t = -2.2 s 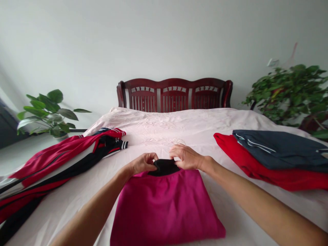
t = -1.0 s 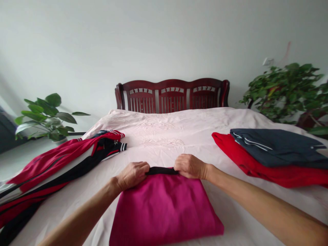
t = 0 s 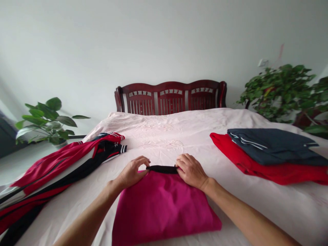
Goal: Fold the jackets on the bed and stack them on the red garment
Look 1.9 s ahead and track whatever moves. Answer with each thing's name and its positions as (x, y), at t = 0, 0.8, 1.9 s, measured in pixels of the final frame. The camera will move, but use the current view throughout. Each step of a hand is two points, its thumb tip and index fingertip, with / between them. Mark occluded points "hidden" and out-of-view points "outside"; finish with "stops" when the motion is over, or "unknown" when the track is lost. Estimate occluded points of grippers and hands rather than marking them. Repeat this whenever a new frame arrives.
left hand: (148, 169)/(149, 169) (145, 173)/(144, 177) (151, 186)/(151, 177)
right hand: (179, 167)/(178, 168) (183, 170)/(177, 174) (177, 182)/(176, 176)

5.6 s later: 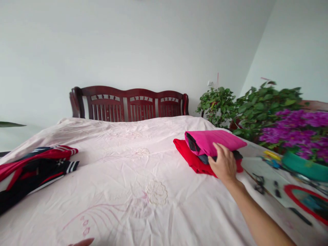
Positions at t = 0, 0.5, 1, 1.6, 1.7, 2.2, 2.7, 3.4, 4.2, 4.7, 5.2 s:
magenta jacket with black collar: (215, 141) (214, 140) (208, 143) (175, 164) stops
red, white and navy track jacket: (23, 167) (23, 167) (23, 167) (23, 167) (23, 167) (23, 167) (23, 167) outside outside (100, 208) (115, 197)
right hand: (213, 154)/(216, 143) (202, 140)/(204, 136) (197, 151)/(195, 144) (152, 196)/(149, 187) (151, 196)/(150, 186) (152, 193)/(150, 184) (153, 194)/(150, 188) (153, 192)/(152, 184) (153, 192)/(151, 185) unknown

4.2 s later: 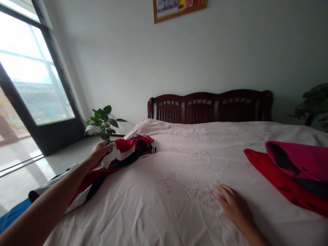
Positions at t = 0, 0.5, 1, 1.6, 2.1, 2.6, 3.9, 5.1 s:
red, white and navy track jacket: (112, 153) (182, 179) (181, 181) (182, 181) (180, 184) stops
left hand: (117, 144)/(113, 148) (192, 194)/(197, 184) (149, 183)/(150, 173) (149, 179)/(150, 182) (154, 191)/(151, 200) (155, 189)/(152, 197) stops

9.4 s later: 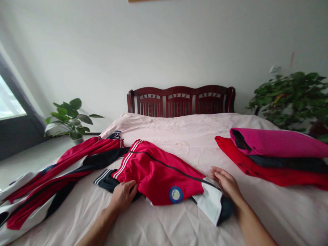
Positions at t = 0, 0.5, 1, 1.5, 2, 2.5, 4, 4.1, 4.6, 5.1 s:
left hand: (137, 184)/(134, 193) (137, 184)/(134, 192) (137, 184)/(134, 192) (137, 183)/(137, 186) (138, 182)/(139, 185) (137, 181)/(138, 183) (138, 181)/(138, 187) stops

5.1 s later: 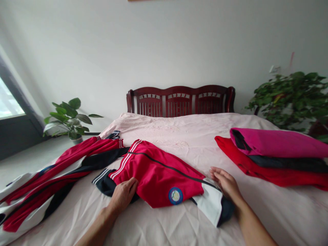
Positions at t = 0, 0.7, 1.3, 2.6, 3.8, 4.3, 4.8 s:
right hand: (212, 173)/(213, 168) (210, 174)/(207, 169) (207, 176)/(204, 170) stops

